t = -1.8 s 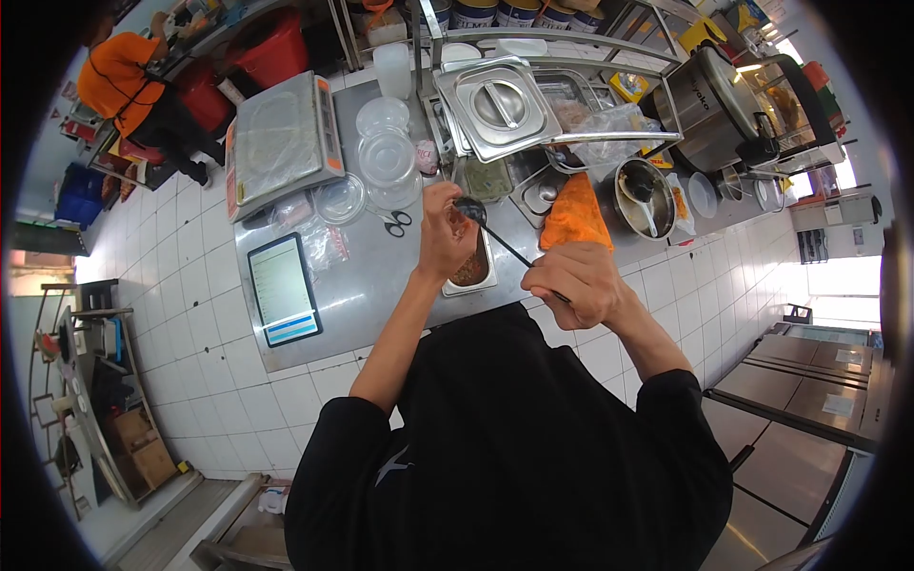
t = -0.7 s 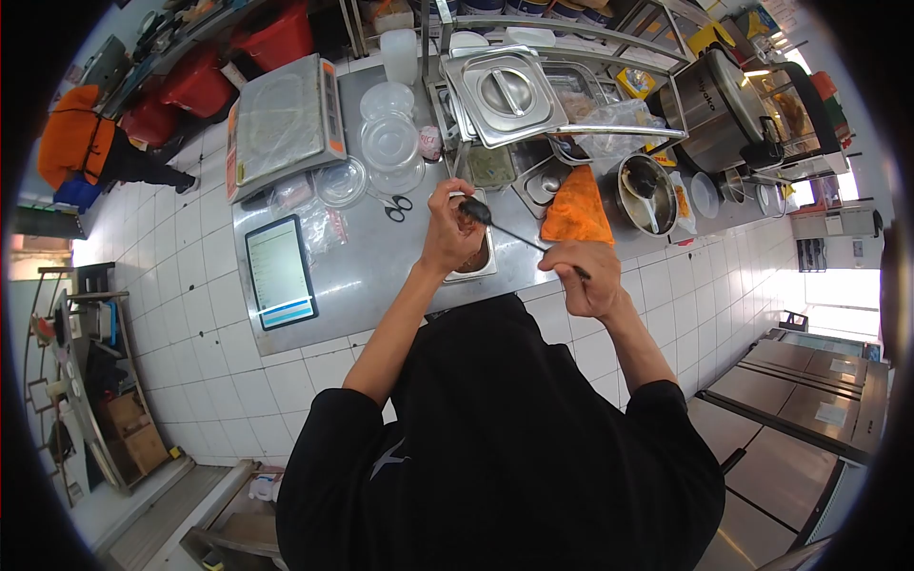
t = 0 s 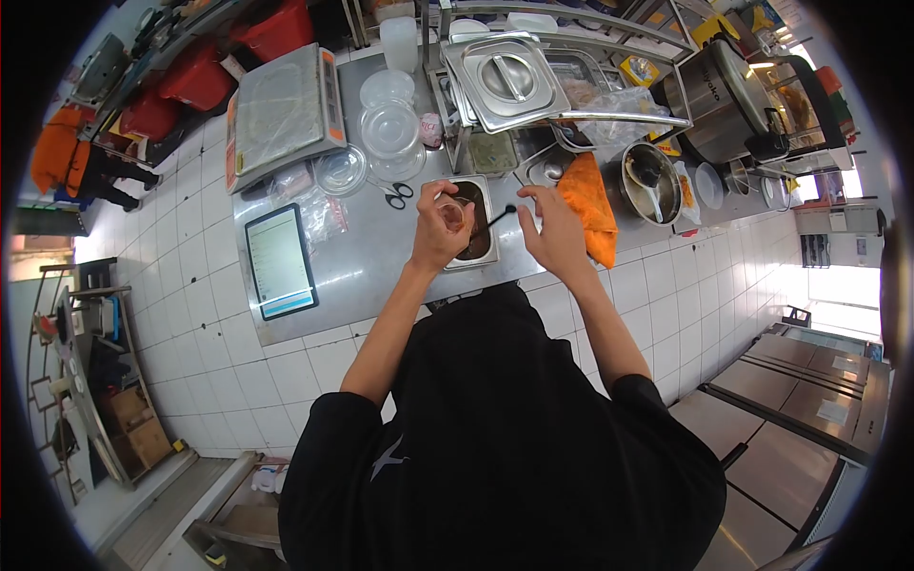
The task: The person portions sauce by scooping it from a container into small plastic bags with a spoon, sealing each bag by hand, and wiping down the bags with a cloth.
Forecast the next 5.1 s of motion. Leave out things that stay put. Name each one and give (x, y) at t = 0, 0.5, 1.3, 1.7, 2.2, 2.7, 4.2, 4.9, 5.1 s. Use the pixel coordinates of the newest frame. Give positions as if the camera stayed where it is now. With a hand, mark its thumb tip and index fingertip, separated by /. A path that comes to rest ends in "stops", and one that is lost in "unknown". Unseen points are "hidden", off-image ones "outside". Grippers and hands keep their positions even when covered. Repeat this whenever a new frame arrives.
orange cloth: (590, 204) (590, 204) (590, 204) (590, 204) (590, 204) (585, 206) (627, 247) (625, 269) (646, 262)
small clear plastic sauce bag: (453, 216) (468, 214) (468, 210) (535, 217) (560, 249) (497, 195) stops
left hand: (471, 208)/(442, 183) (486, 220)/(462, 183) (463, 225)/(432, 182) (469, 223)/(448, 189) (469, 217)/(436, 185) (470, 217)/(436, 188) (661, 275)/(656, 246) (651, 290)/(645, 268) (644, 290)/(648, 266)
right hand: (512, 215)/(520, 194) (484, 209)/(485, 204) (483, 209)/(488, 208) (555, 218)/(555, 222) (571, 240)/(570, 244) (573, 199)/(580, 190) (666, 228)/(650, 216) (666, 260)/(662, 251) (676, 252)/(670, 243)

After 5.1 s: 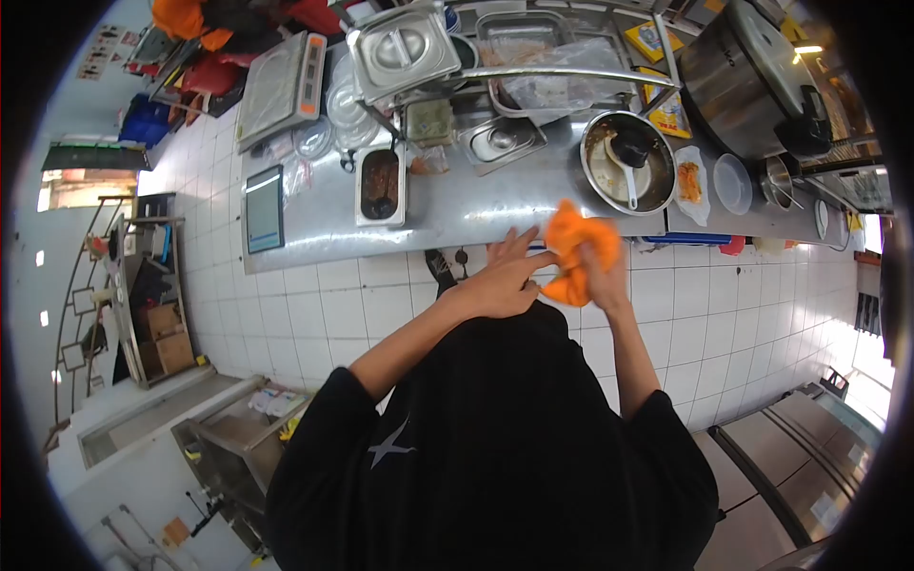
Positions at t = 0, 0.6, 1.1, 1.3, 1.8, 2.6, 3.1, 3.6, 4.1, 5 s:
black long-handled spoon: (388, 176) (388, 176) (388, 176) (388, 176) (388, 176) (388, 176) (388, 176) (388, 176) (388, 176) (372, 183)
orange cloth: (578, 251) (487, 205) (445, 266) (493, 189) (537, 186) (554, 190) (554, 190) (554, 190) (533, 187) (380, 176)
small clear plastic sauce bag: (428, 161) (428, 161) (428, 161) (428, 161) (443, 153) (430, 185) (336, 188) (302, 184) (272, 193) (324, 215)
left hand: (537, 280)/(552, 251) (465, 260)/(480, 252) (430, 288)/(438, 292) (419, 201)/(421, 199) (437, 165)/(448, 155) (417, 178)/(425, 173) (321, 197)/(324, 185) (327, 191)/(311, 161) (264, 179)/(282, 180) (331, 209)/(330, 208)
right hand: (580, 236)/(579, 224) (479, 192)/(484, 178) (421, 269)/(412, 255) (485, 205)/(488, 182) (526, 201)/(542, 175) (450, 175)/(464, 178) (346, 182)/(356, 181) (293, 180)/(306, 178) (515, 193)/(535, 188) (353, 188)/(361, 179)

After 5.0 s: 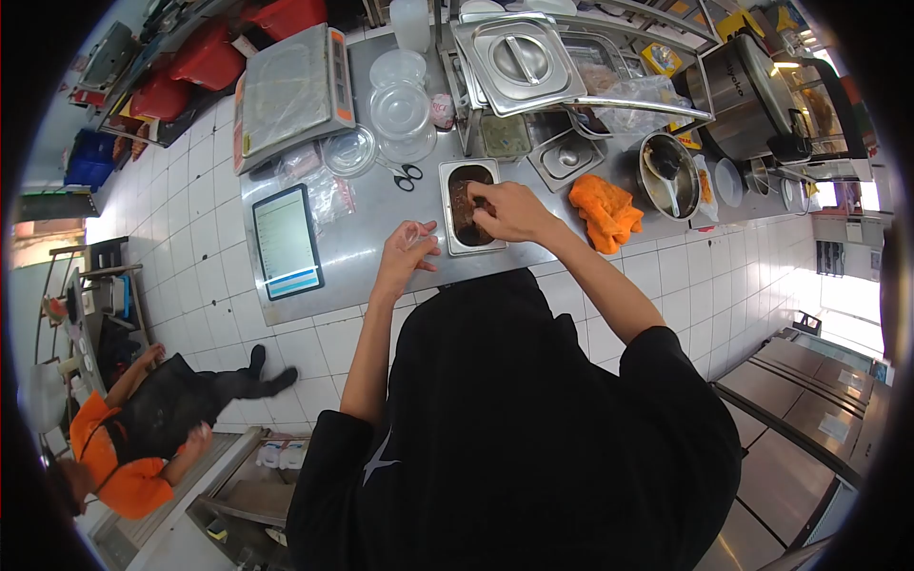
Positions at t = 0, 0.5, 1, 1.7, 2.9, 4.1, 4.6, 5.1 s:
black long-handled spoon: (480, 204) (495, 202) (505, 207) (564, 191) (494, 178) (499, 196) stops
orange cloth: (606, 213) (606, 213) (606, 213) (606, 213) (606, 213) (621, 232) (655, 245) (596, 211)
small clear plastic sauce bag: (418, 243) (423, 232) (426, 233) (467, 196) (474, 190) (578, 194) (632, 213) (642, 205)
left hand: (434, 236)/(426, 234) (444, 233)/(436, 231) (447, 231)/(438, 229) (479, 199)/(469, 179) (486, 192)/(470, 179) (587, 206)/(581, 191) (621, 218)/(631, 198) (663, 230)/(656, 217)
right hand: (475, 210)/(476, 200) (506, 201)/(497, 202) (537, 199)/(518, 204) (626, 188)/(597, 190) (499, 169)/(501, 172) (626, 226)/(628, 214) (689, 235)/(670, 217) (666, 209)/(662, 195)

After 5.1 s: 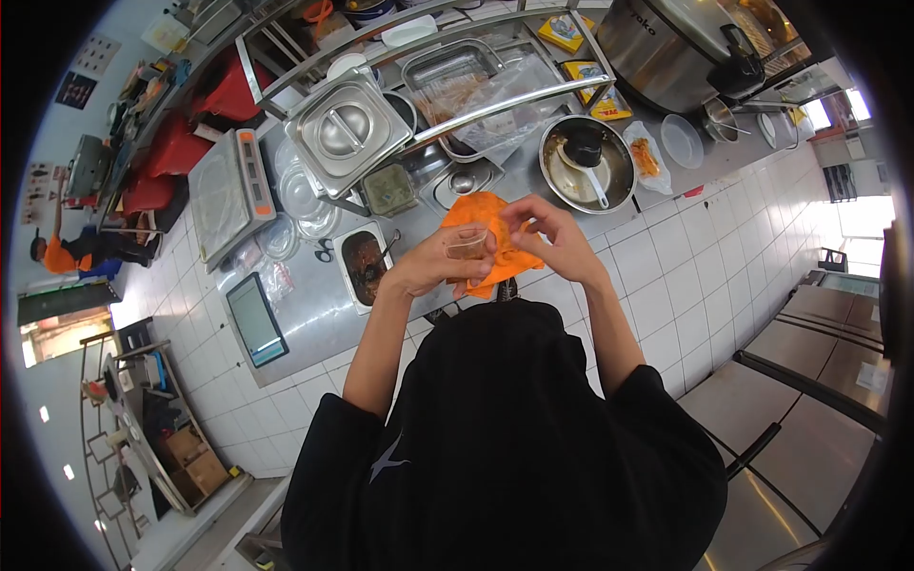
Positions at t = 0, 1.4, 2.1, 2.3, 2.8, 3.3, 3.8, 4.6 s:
orange cloth: (488, 240) (488, 240) (488, 240) (488, 240) (488, 240) (486, 238) (505, 229) (495, 232)
small clear plastic sauce bag: (468, 246) (485, 251) (479, 254) (473, 257) (461, 66) (420, 76) stops
left hand: (493, 269)/(495, 252) (472, 243)/(472, 240) (467, 251)/(467, 248) (458, 259)/(456, 253) (417, 265)/(417, 250) (483, 265)/(466, 235) (494, 241)/(482, 236) (289, 285)/(287, 286)
right hand: (512, 235)/(508, 218) (499, 243)/(498, 239) (485, 247)/(486, 242) (481, 250)/(482, 247) (458, 55)/(460, 55) (445, 79)/(451, 73) (515, 217)/(519, 220) (476, 238)/(475, 220)

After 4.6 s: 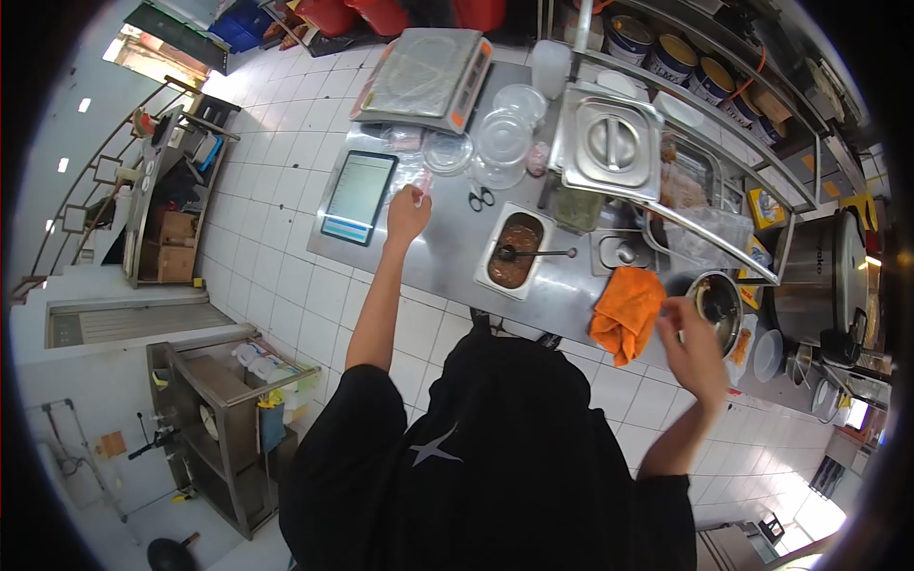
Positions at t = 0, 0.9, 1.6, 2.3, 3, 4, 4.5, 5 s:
small clear plastic sauce bag: (420, 187) (410, 185) (413, 198) (449, 261) (458, 258) (467, 260) (453, 243) (464, 270)
left hand: (435, 200)/(430, 198) (435, 195)/(422, 185) (413, 192)/(420, 194) (444, 261)/(451, 259) (454, 255)/(456, 255) (459, 262)/(456, 256) (473, 259)/(469, 226) (479, 272)/(496, 245)
right hand: (659, 326)/(665, 311) (568, 305)/(584, 295) (612, 314)/(619, 325) (466, 260)/(475, 260) (456, 269)/(466, 262) (481, 259)/(490, 265) (457, 254)/(469, 254) (443, 280)/(464, 276)

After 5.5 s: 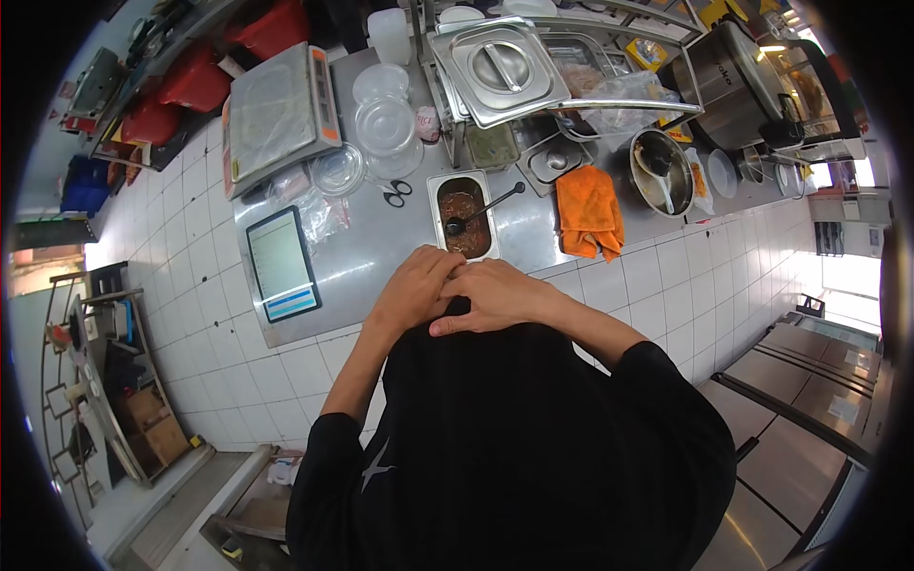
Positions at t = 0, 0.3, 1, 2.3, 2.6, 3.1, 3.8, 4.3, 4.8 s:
black long-handled spoon: (484, 208) (484, 208) (476, 218) (486, 238) (481, 234) (510, 219) (531, 180) (518, 183) (497, 184)
small clear plastic sauce bag: (413, 258) (397, 255) (428, 263) (417, 260) (424, 263) (415, 251) (455, 208) (455, 213) (468, 226)
left hand: (451, 284)/(459, 262) (416, 247)/(412, 239) (429, 245)/(431, 247) (435, 262)/(428, 255) (441, 263)/(435, 256) (429, 253)/(423, 238) (468, 216)/(463, 197) (462, 225)/(464, 200) (476, 238)/(472, 214)
right hand: (437, 329)/(450, 304) (519, 206)/(514, 210) (489, 211)/(483, 218) (509, 228)/(493, 239) (498, 221)/(484, 234) (550, 195)/(532, 209) (589, 139)/(571, 158) (563, 131)/(551, 154) (515, 123)/(513, 154)

